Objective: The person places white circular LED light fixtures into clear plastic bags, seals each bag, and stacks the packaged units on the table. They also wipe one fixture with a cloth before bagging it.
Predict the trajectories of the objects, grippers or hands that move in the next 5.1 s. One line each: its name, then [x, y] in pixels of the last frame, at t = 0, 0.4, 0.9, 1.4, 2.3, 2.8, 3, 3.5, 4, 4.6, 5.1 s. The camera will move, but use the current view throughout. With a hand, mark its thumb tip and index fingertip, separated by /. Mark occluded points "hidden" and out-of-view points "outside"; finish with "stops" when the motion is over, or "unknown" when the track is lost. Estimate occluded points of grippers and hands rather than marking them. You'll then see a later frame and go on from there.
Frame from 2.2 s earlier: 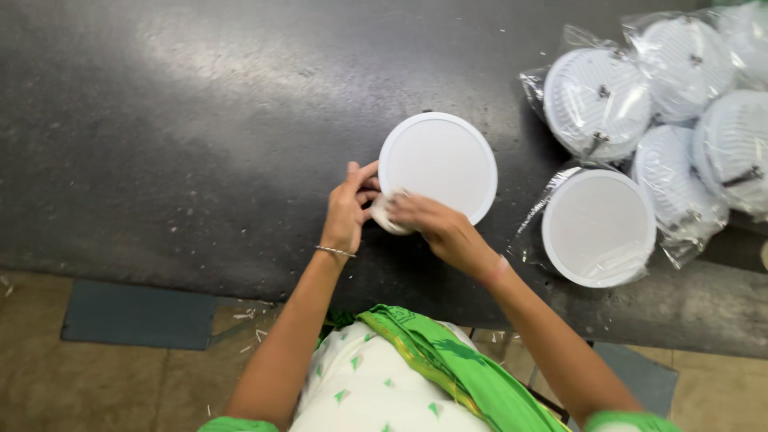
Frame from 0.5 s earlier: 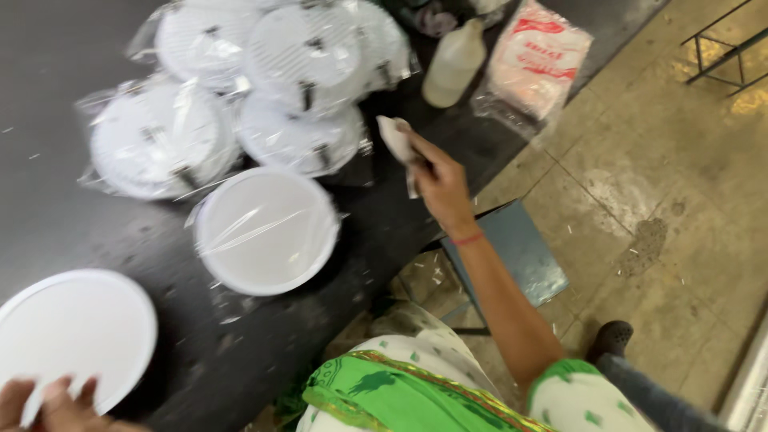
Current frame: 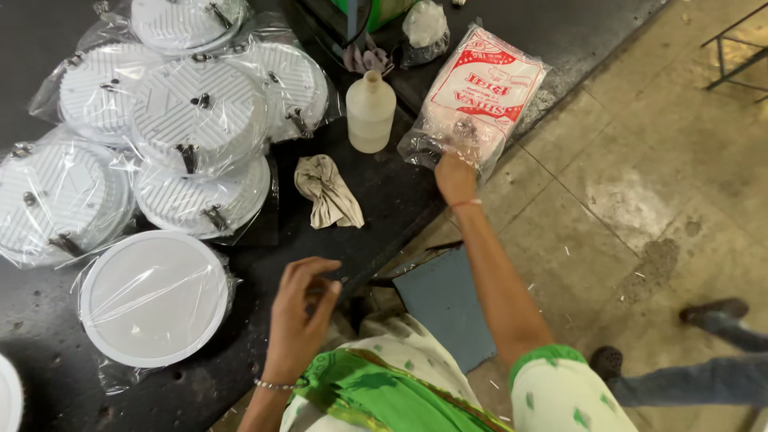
clear plastic bag: hidden hidden hidden hidden hidden [443, 171] [431, 225] [486, 216] [415, 203] [320, 327] [257, 396]
left hand: [333, 284]/[332, 266] [390, 250]/[393, 239] [447, 188]/[451, 165] [450, 171]/[455, 162] [458, 171]/[469, 149] [459, 172]/[467, 155] [462, 163]/[466, 149] [411, 162]/[437, 167] [353, 217]/[357, 211] [229, 315]/[225, 344] [188, 404]/[172, 427]
right hand: [446, 149]/[445, 147] [459, 148]/[454, 128] [464, 139]/[468, 130] [465, 146]/[474, 135] [472, 153]/[491, 140] [444, 200]/[446, 199] [469, 270]/[459, 270] [564, 153]/[557, 149] [462, 121]/[456, 136] [358, 234]/[360, 232] [412, 249]/[408, 247]

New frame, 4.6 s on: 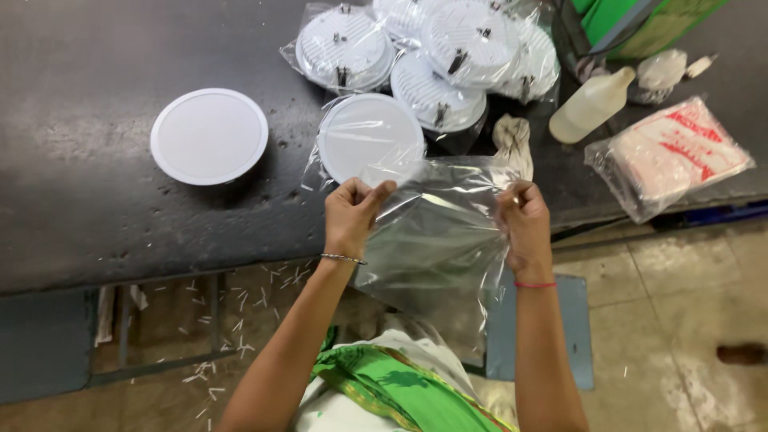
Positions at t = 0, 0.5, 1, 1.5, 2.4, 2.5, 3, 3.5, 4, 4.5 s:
red-and-white packet of plastic bags: [672, 156] [672, 156] [672, 156] [672, 156] [672, 156] [672, 156] [642, 168] [664, 159] hidden hidden
clear plastic bag: [434, 240] [361, 257] [412, 223] [398, 210] [359, 191] [361, 192] [368, 197] [366, 201] [296, 202] [190, 210]
clear plastic bag: hidden [459, 238] [561, 249] [503, 228] [548, 200] [562, 191] hidden hidden hidden hidden
left hand: [390, 183]/[368, 203] [320, 226]/[298, 235] [331, 203]/[346, 193] [343, 171]/[356, 161] [307, 149]/[311, 139] [309, 149]/[312, 139] [314, 153]/[316, 146] [292, 161]/[287, 153] [205, 218]/[196, 212] [138, 297]/[113, 307]
right hand: [505, 190]/[504, 192] [520, 243]/[518, 239] [665, 258]/[672, 253] [487, 242]/[520, 206] [589, 222]/[588, 205] [590, 214]/[596, 197] [610, 170]/[612, 176] [597, 164]/[596, 167] [389, 199]/[372, 204] [262, 149]/[260, 151]

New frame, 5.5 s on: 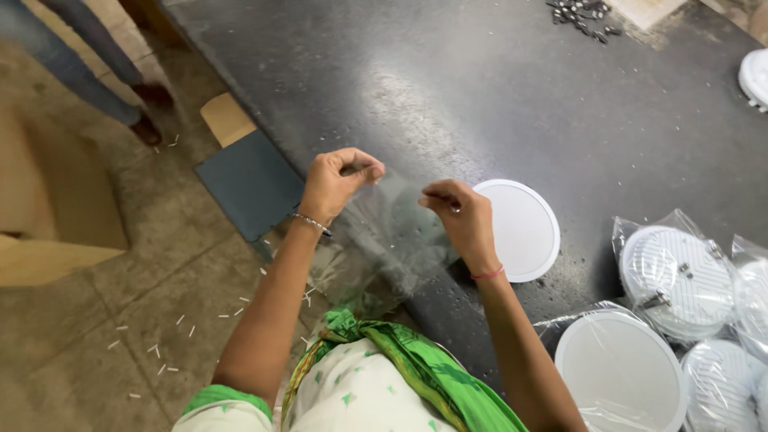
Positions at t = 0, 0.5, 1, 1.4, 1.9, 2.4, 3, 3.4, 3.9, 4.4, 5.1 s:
white round LED light fixture: [516, 230] [516, 230] [516, 230] [516, 230] [516, 230] [516, 230] [516, 230] [516, 230] [516, 230] [516, 230] [532, 218]
clear plastic bag: [394, 234] [401, 218] [380, 187] [389, 183] [392, 201] [412, 157] [428, 193] [385, 142] [381, 145] [370, 129] [372, 123]
left hand: [380, 172]/[378, 169] [403, 138]/[397, 149] [391, 103]/[395, 109] [395, 101]/[390, 114] [418, 113]/[433, 109] [454, 225]/[463, 225] [377, 154]/[373, 150] [340, 102]/[328, 88] [357, 109]/[332, 72] [390, 183]/[405, 156] [399, 165]/[404, 155]
right hand: [422, 200]/[427, 193] [456, 181]/[451, 188] [452, 149]/[444, 157] [460, 151]/[450, 158] [492, 166]/[481, 179] [495, 153]/[485, 130] [404, 166]/[462, 112] [389, 203]/[437, 147] [382, 208]/[433, 154] [387, 195]/[415, 155] [537, 257]/[543, 247]

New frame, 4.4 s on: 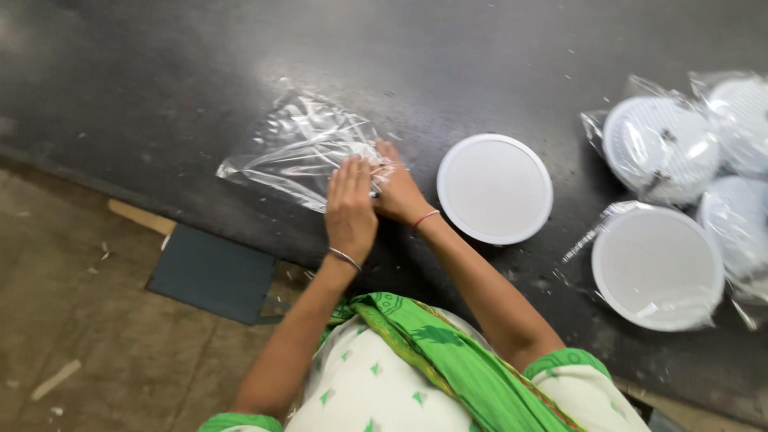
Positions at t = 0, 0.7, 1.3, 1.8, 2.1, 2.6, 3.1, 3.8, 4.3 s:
white round LED light fixture: [494, 190] [519, 162] [436, 221] [425, 225] [444, 216] [422, 210] [396, 190] [387, 178] [384, 177]
clear plastic bag: [310, 150] [309, 145] [333, 160] [371, 168] [396, 147] [391, 177] [390, 184] [391, 191] [387, 190]
left hand: [362, 191]/[360, 159] [360, 170]/[358, 158] [396, 198]/[392, 182] [434, 221]/[435, 193] [433, 222]/[433, 195] [456, 235]/[465, 206] [448, 253]/[457, 224] [368, 221]/[393, 196] [395, 217]/[387, 217]
right hand: [362, 200]/[366, 147] [537, 190]/[536, 176] [490, 230]/[475, 224] [485, 225]/[469, 216] [495, 227]/[481, 218] [471, 228]/[460, 212] [446, 199]/[436, 188] [440, 190]/[429, 182] [437, 191]/[424, 183]

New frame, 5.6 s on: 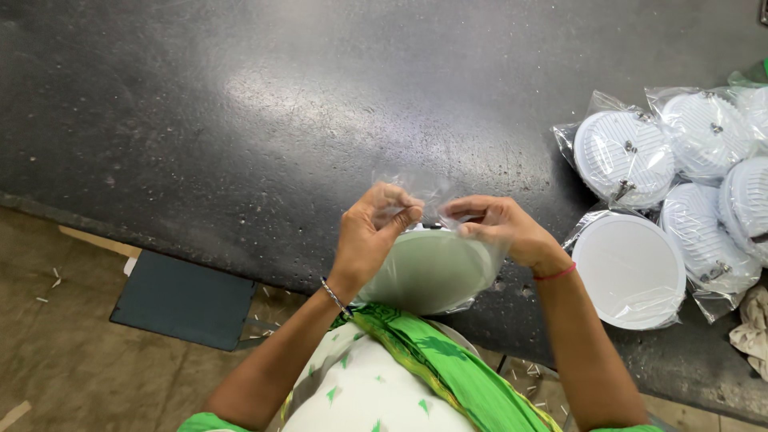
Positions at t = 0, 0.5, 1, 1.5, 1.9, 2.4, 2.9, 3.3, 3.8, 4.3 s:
white round LED light fixture: [426, 266] [432, 289] [438, 292] [436, 288] [435, 286] [438, 290] [441, 286] [442, 287] [436, 286] [440, 292]
clear plastic bag: [426, 246] [442, 271] [444, 273] [441, 271] [440, 270] [442, 271] [442, 267] [443, 272] [435, 267] [440, 281]
left hand: [418, 212]/[409, 205] [446, 241]/[437, 232] [447, 245]/[437, 240] [423, 231]/[423, 231] [421, 232]/[419, 221] [408, 218]/[416, 229] [422, 242]/[404, 163] [425, 246]/[441, 222] [421, 245]/[399, 165] [437, 237]/[441, 226]
right hand: [461, 232]/[445, 215] [466, 268]/[448, 251] [464, 276]/[442, 252] [461, 277]/[450, 257] [459, 272]/[449, 250] [470, 280]/[443, 252] [469, 269]/[449, 244] [462, 267]/[450, 250] stops

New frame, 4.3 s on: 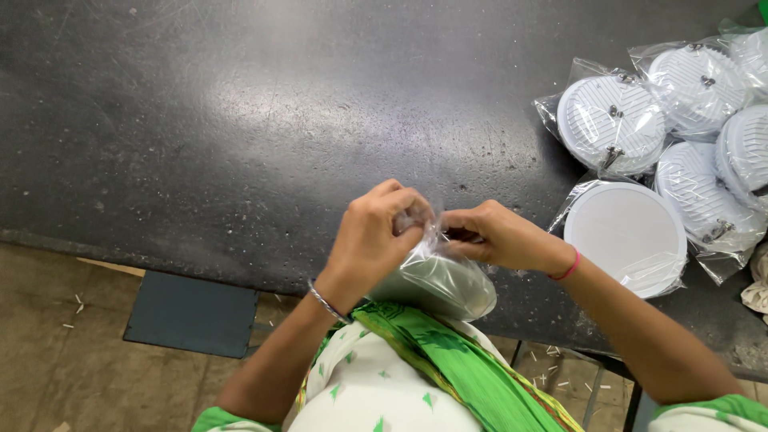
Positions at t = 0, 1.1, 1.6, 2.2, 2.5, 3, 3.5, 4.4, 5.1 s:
white round LED light fixture: [432, 281] [430, 279] [441, 277] [436, 280] [428, 280] [431, 278] [430, 276] [579, 237] [558, 248]
clear plastic bag: [432, 270] [433, 268] [443, 271] [439, 274] [431, 273] [433, 273] [430, 271] [579, 234] [559, 243]
left hand: [423, 226]/[425, 214] [438, 242]/[439, 204] [430, 263]/[441, 234] [439, 237]/[439, 229] [423, 240]/[431, 235] [419, 260]/[424, 239] [393, 194]/[382, 159] [561, 210]/[539, 187] [543, 226]/[511, 208]
right hand: [450, 251]/[439, 236] [443, 247]/[436, 231] [443, 240]/[439, 233] [451, 243]/[443, 237] [448, 241]/[437, 231] [442, 248]/[429, 233] [457, 271]/[455, 233] [621, 258]/[644, 244] [600, 266]/[604, 256]

